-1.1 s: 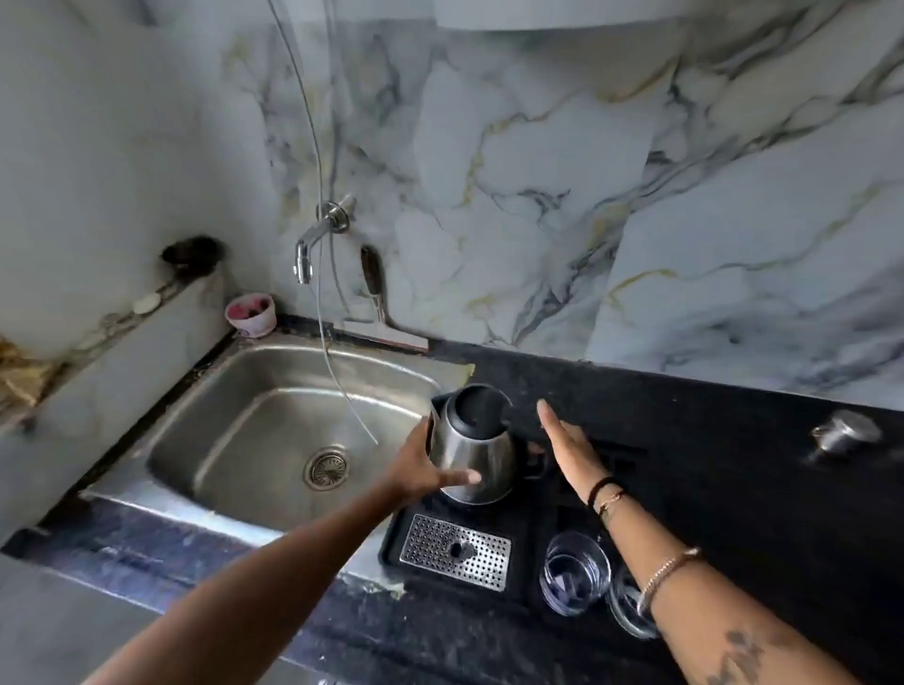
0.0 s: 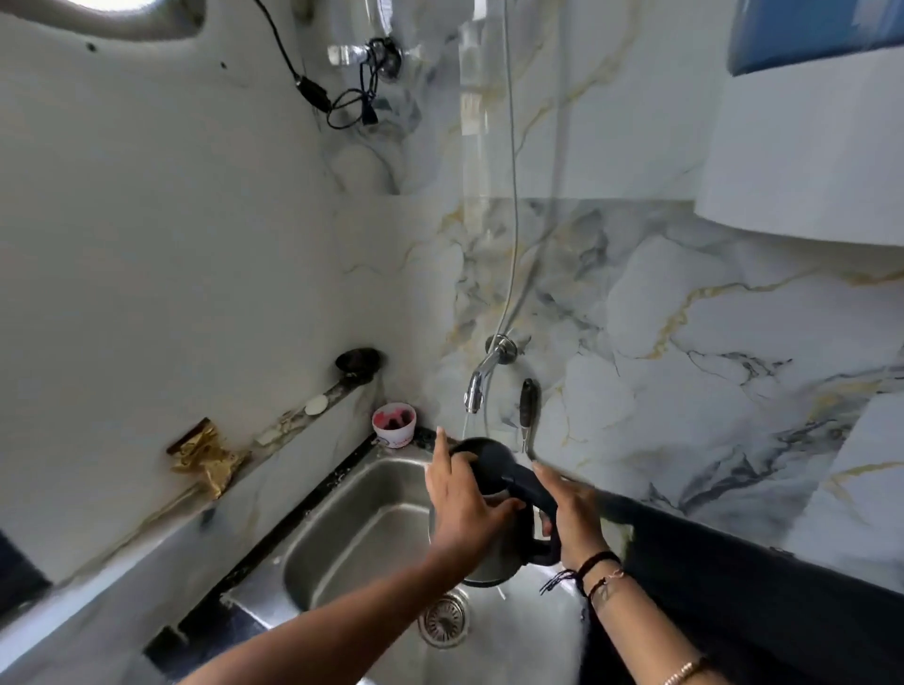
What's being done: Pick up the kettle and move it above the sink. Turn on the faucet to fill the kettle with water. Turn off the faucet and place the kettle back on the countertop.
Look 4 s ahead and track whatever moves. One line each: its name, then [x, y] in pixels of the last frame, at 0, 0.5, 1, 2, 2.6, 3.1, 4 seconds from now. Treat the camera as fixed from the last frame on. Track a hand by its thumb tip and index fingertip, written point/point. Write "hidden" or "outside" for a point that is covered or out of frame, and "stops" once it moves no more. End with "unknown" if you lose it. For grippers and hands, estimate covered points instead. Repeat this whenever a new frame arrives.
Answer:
steel electric kettle with black lid and handle: [493, 517] [432, 465] [446, 482] [461, 469] [459, 467] [461, 470] [581, 522]
left hand: [510, 500]/[477, 466] [464, 474]/[489, 425] [475, 407]/[453, 390] [478, 403]/[474, 401] [477, 400]/[475, 404] [481, 400]/[464, 402] [585, 553]/[560, 432]
right hand: [527, 463]/[531, 496] [490, 448]/[485, 462] [506, 463]/[504, 480] [509, 448]/[506, 467] [506, 443]/[505, 459] [509, 445]/[510, 460] [642, 476]/[644, 504]

